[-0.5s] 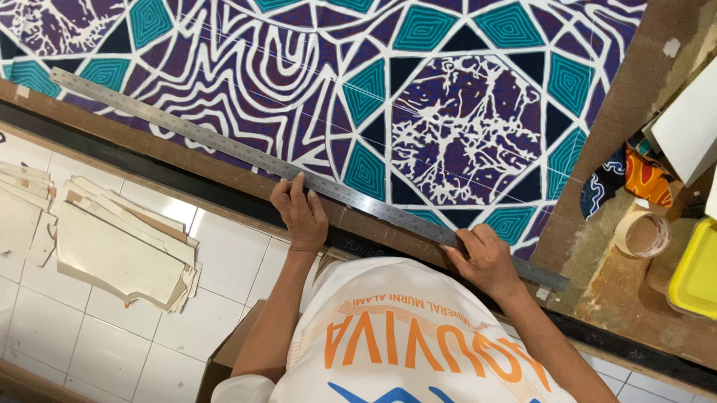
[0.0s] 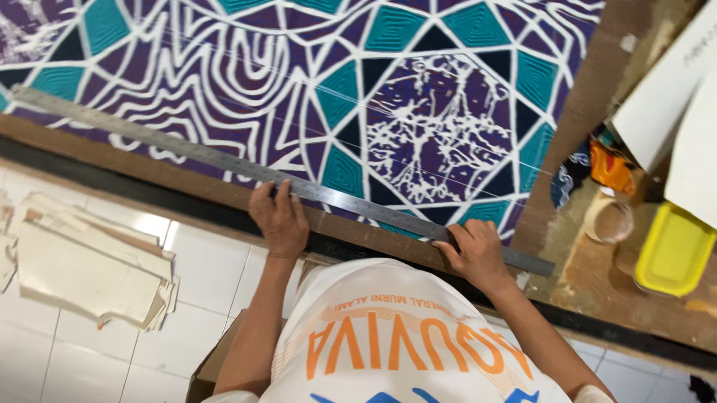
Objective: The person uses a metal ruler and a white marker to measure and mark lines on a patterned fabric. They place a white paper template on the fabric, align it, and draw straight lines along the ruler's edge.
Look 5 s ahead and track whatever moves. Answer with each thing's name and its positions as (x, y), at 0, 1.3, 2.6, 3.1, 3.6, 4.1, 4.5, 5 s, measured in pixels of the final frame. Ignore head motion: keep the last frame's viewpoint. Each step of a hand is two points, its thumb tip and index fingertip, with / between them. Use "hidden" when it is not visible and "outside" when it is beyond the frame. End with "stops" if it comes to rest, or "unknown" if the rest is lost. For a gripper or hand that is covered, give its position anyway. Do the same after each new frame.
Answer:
long metal ruler: (287, 184) (293, 193) (285, 188) (284, 184) (288, 186) (286, 186) (294, 192) (299, 194)
right hand: (437, 245)/(451, 233) (409, 255)/(417, 253) (414, 249)/(420, 249) (415, 244)/(422, 247) (414, 244)/(421, 247) (414, 244)/(421, 248) (414, 249)/(419, 250) (415, 251)/(421, 251)

